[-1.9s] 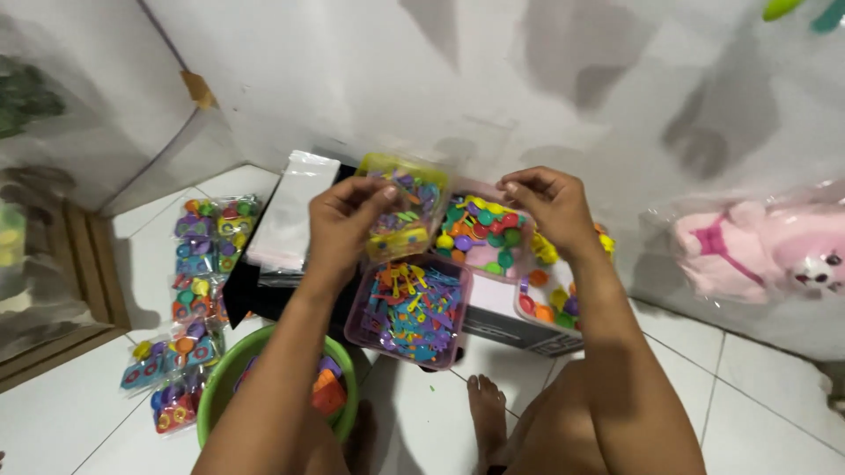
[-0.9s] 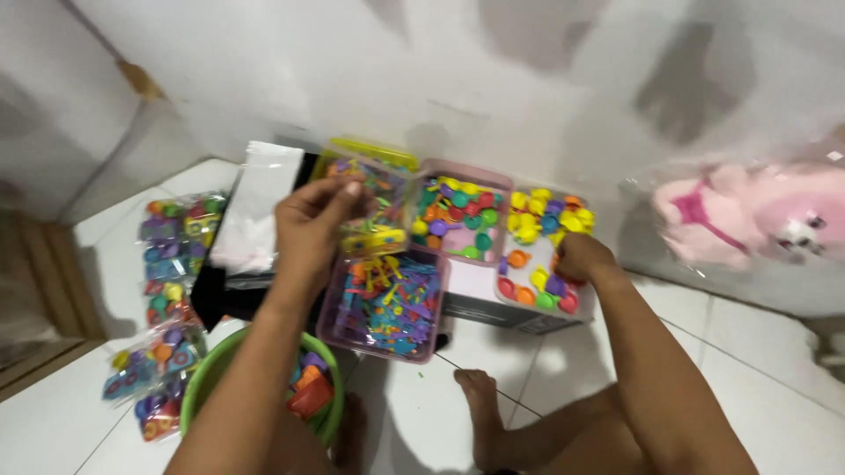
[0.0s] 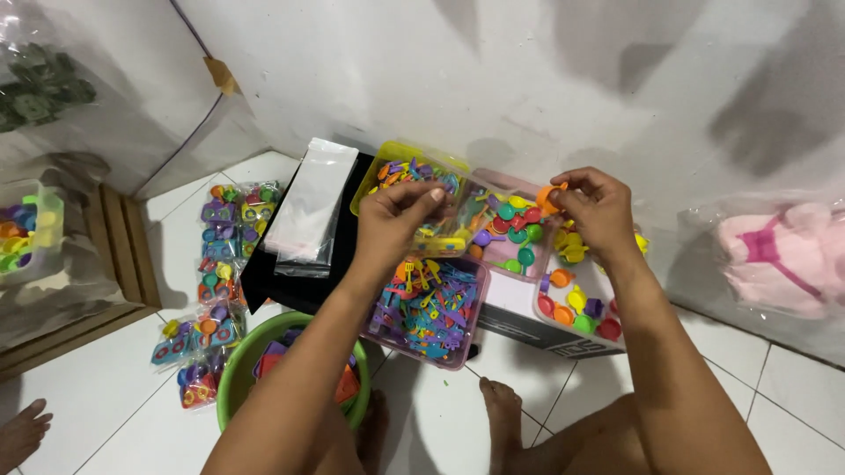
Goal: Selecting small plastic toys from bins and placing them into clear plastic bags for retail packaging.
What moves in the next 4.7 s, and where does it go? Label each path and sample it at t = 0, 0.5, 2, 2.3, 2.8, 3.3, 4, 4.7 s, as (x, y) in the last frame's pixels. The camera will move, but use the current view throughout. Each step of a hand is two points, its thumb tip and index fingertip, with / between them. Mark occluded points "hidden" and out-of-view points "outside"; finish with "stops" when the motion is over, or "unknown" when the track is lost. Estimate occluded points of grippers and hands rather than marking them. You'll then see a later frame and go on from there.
clear plastic bag with yellow toy stove: (452, 222) (482, 228) (480, 231) (478, 223) (477, 214) (476, 206) (472, 183) (465, 157)
orange toy pot: (548, 199) (536, 176) (505, 199) (497, 201) (494, 203) (476, 223) (476, 216) (470, 203)
left hand: (443, 196)/(442, 186) (464, 209)/(465, 199) (468, 201)/(470, 197) (470, 199)/(473, 195) (469, 196)/(471, 188) (458, 188)/(461, 183) (453, 214)/(452, 199) (452, 194)/(454, 185)
right hand: (554, 198)/(555, 183) (536, 169)/(554, 159) (511, 191)/(514, 182) (496, 214)/(501, 179) (502, 193)/(501, 181) (479, 216)/(492, 164) (486, 191)/(490, 186) (477, 188)/(482, 178)

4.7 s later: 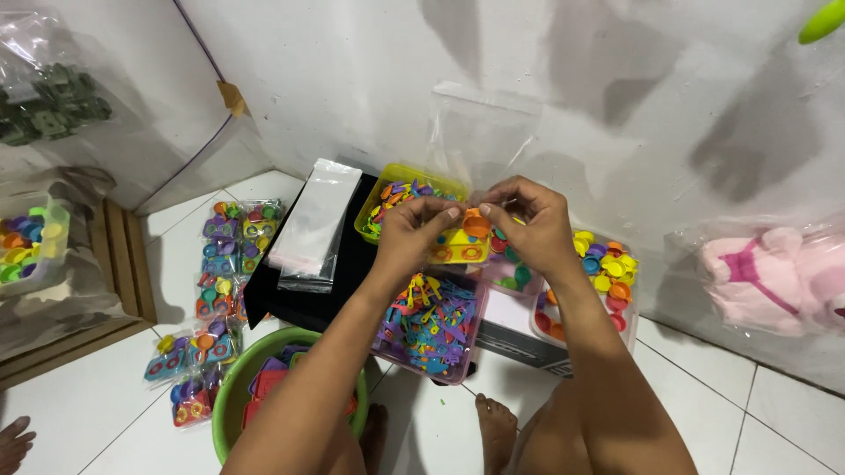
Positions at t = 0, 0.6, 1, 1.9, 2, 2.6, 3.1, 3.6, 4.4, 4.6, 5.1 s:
clear plastic bag with yellow toy stove: (473, 182) (475, 188) (472, 187) (449, 223) (451, 222) (442, 231) (440, 223) (475, 229) (473, 221) (459, 209) (452, 203)
orange toy pot: (477, 224) (472, 232) (478, 230) (459, 240) (459, 241) (453, 245) (445, 240) (465, 257) (459, 259) (442, 242) (444, 248)
left hand: (460, 216)/(462, 207) (455, 215)/(455, 207) (450, 204)/(455, 195) (453, 210)/(448, 198) (444, 207)/(442, 196) (437, 207)/(435, 199) (426, 203)/(427, 198) (461, 226)/(461, 213) (451, 209)/(450, 200) (443, 207)/(439, 196) (432, 204)/(429, 197)
right hand: (483, 211)/(487, 201) (481, 202)/(483, 192) (488, 200)/(491, 192) (575, 266)/(575, 257) (579, 283)/(575, 278) (579, 281)/(577, 280) (546, 251)/(545, 243) (498, 208)/(499, 212) (559, 174)/(525, 192) (506, 235)/(504, 234) (486, 262)/(485, 256)

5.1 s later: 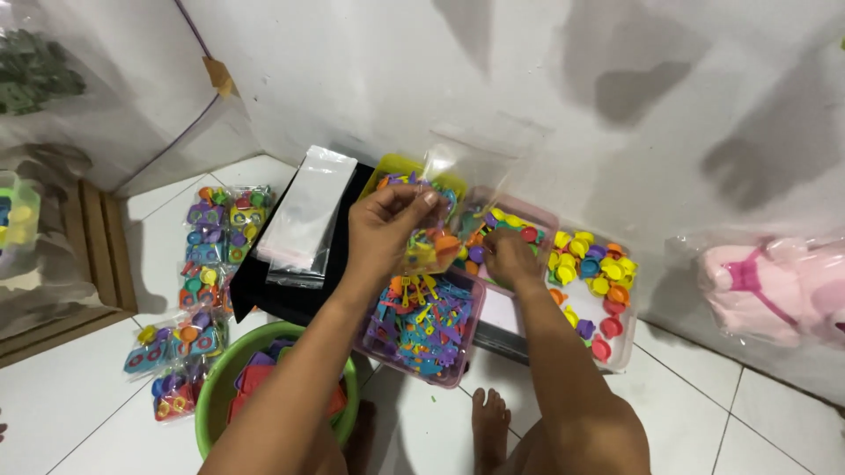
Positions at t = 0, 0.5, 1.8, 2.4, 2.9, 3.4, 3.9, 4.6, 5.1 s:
clear plastic bag with yellow toy stove: (457, 198) (456, 201) (481, 226) (485, 232) (491, 234) (488, 214) (487, 215) (486, 211) (479, 215)
orange toy pot: (446, 245) (447, 244) (461, 258) (465, 262) (470, 259) (469, 250) stops
purple toy frying pan: hidden hidden (541, 173) (534, 180) (511, 204) (507, 197) (505, 198) (499, 207) (491, 225)
left hand: (435, 198)/(432, 190) (439, 198)/(437, 191) (471, 220)/(468, 215) (473, 219)/(470, 213) (472, 214)/(471, 208) (465, 206)/(464, 200) (464, 202)/(462, 194) (461, 199)/(461, 192) (459, 194)/(462, 187)
right hand: (486, 256)/(485, 250) (492, 249)/(488, 246) (551, 168)/(558, 159) (547, 175)/(558, 166) (524, 180)/(525, 186) (520, 188)/(542, 153) (518, 185)/(524, 172) (519, 185)/(525, 178) (507, 203)/(510, 193)

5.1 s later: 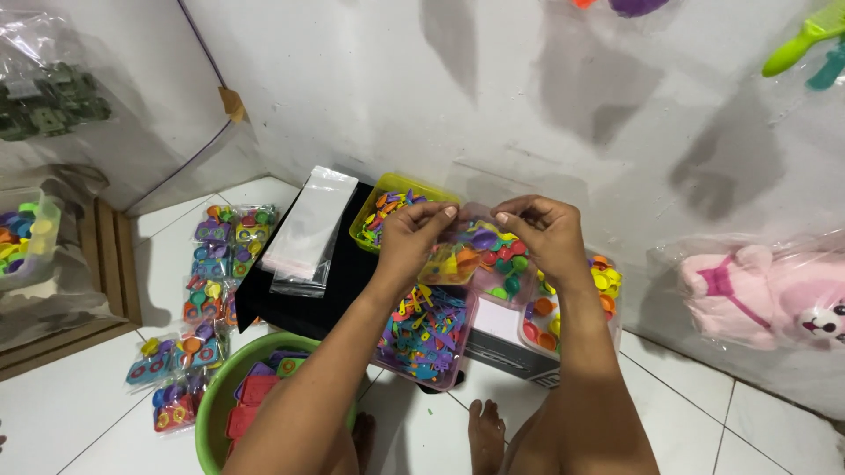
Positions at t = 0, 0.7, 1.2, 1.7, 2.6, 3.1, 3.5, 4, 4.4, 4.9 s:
clear plastic bag with yellow toy stove: (473, 230) (460, 220) (473, 203) (472, 196) (468, 204) (468, 205) (466, 199) (464, 206) (463, 217) (463, 210)
orange toy pot: (465, 259) (465, 249) (476, 238) (480, 236) (477, 239) stops
purple toy frying pan: (483, 239) (472, 235) (484, 215) (487, 212) (481, 221) stops
left hand: (454, 210)/(456, 204) (442, 202)/(445, 195) (454, 224)/(455, 212) (453, 213)/(458, 214) (454, 218)/(454, 212) (451, 216)/(454, 213) (445, 211)/(449, 210) (452, 219)/(457, 210) (456, 234)/(455, 220) (452, 218)/(453, 212)
right hand: (498, 219)/(500, 209) (484, 240)/(483, 227) (493, 216)/(497, 203) (497, 210)/(499, 196) (490, 212)/(492, 204) (488, 214)/(495, 200) (483, 220)/(490, 203) (487, 210)/(492, 201) stops

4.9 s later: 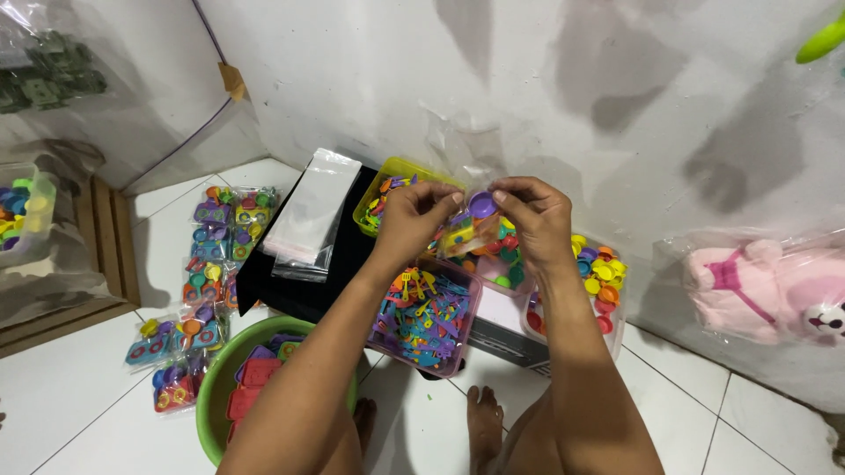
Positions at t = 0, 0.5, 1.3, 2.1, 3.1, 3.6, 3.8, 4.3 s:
clear plastic bag with yellow toy stove: (470, 193) (482, 177) (485, 177) (491, 175) (490, 173) (486, 182) (481, 190) (488, 189)
right hand: (494, 194)/(499, 182) (503, 186)/(510, 177) (499, 189)/(508, 186) (511, 186)/(519, 179) (506, 189)/(508, 180) (492, 199)/(497, 186) (488, 199)/(488, 191) (501, 189)/(503, 184)

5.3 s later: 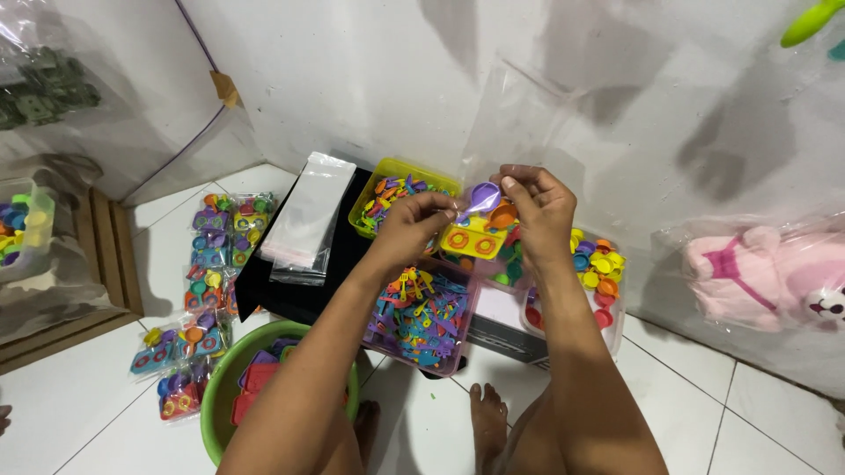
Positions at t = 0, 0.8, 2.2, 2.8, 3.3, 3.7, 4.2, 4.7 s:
clear plastic bag with yellow toy stove: (499, 169) (475, 177) (393, 166) (394, 164) (399, 167) (396, 171) (431, 190) (454, 236)
orange toy pot: (502, 215) (485, 219) (394, 215) (392, 214) (392, 217) (389, 222) (402, 236) (427, 260)
purple toy frying pan: (483, 197) (457, 223) (369, 221) (367, 221) (369, 222) (367, 225) (381, 240) hidden
blue toy utensil set: hidden hidden hidden hidden hidden (422, 288) (506, 201) (545, 177)
left hand: (451, 221)/(459, 210) (455, 202)/(458, 197) (371, 177)/(375, 170) (370, 177)/(375, 170) (374, 179)/(379, 173) (373, 182)/(378, 176) (399, 204)/(401, 199) (427, 231)/(430, 228)
right hand: (507, 180)/(508, 170) (484, 192)/(491, 188) (422, 312)/(420, 298) (410, 322)/(419, 312) (411, 313)/(413, 307) (424, 293)/(419, 284) (527, 204)/(533, 189) (565, 178)/(575, 169)

